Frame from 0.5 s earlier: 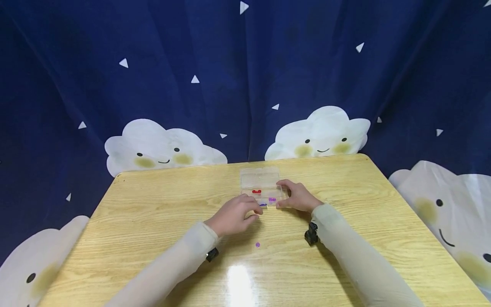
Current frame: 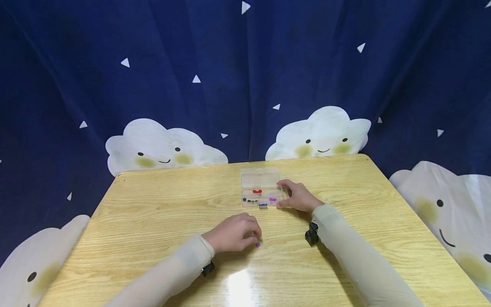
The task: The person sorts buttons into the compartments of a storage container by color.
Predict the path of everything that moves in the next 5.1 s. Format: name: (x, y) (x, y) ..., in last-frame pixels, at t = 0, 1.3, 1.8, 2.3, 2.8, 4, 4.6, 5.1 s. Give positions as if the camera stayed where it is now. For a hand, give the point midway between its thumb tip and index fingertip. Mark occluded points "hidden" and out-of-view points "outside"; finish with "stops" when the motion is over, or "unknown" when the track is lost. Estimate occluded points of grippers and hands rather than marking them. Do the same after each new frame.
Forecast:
small purple button: (259, 245) (259, 245) hidden hidden hidden (249, 214) hidden hidden
left hand: (261, 239) (263, 245) (260, 246) (259, 245) (259, 238) (252, 215) (259, 198) (262, 197)

